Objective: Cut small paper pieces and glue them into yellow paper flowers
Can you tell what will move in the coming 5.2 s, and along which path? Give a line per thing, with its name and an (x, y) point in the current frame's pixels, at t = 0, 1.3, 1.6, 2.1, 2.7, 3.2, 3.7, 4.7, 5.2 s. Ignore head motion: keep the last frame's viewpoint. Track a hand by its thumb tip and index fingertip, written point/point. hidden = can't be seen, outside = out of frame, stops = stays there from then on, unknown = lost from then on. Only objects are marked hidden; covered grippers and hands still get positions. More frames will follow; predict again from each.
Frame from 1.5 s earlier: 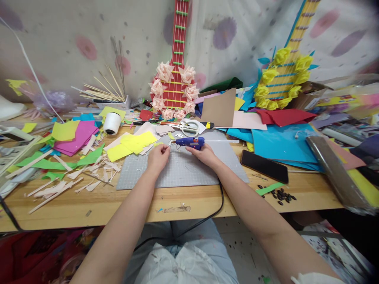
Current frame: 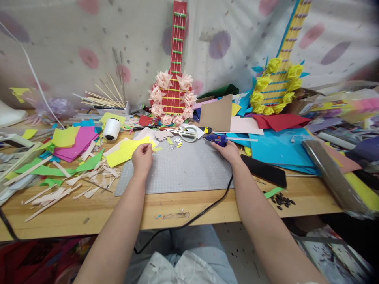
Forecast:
yellow paper strip: (133, 147) (137, 145) (140, 146) (172, 147) (175, 154) (175, 153) (190, 142) (183, 157) (185, 158)
small thin white stick: (149, 145) (125, 140) (121, 140) hidden hidden hidden (166, 146) (170, 152) (171, 153)
left hand: (151, 145)/(152, 146) (128, 143)/(128, 143) (126, 143)/(126, 142) (157, 145)/(155, 146) (166, 149)/(163, 150) (162, 148)/(161, 148) (168, 151)/(167, 151) (174, 155)/(172, 155) (175, 155)/(172, 156)
right hand: (212, 143)/(218, 143) (148, 150)/(142, 147) (154, 142)/(151, 135) (185, 149)/(188, 144) (183, 149)/(183, 142) (182, 154)/(174, 148) (188, 142)/(188, 145) (177, 151)/(179, 157) (177, 152)/(181, 157)

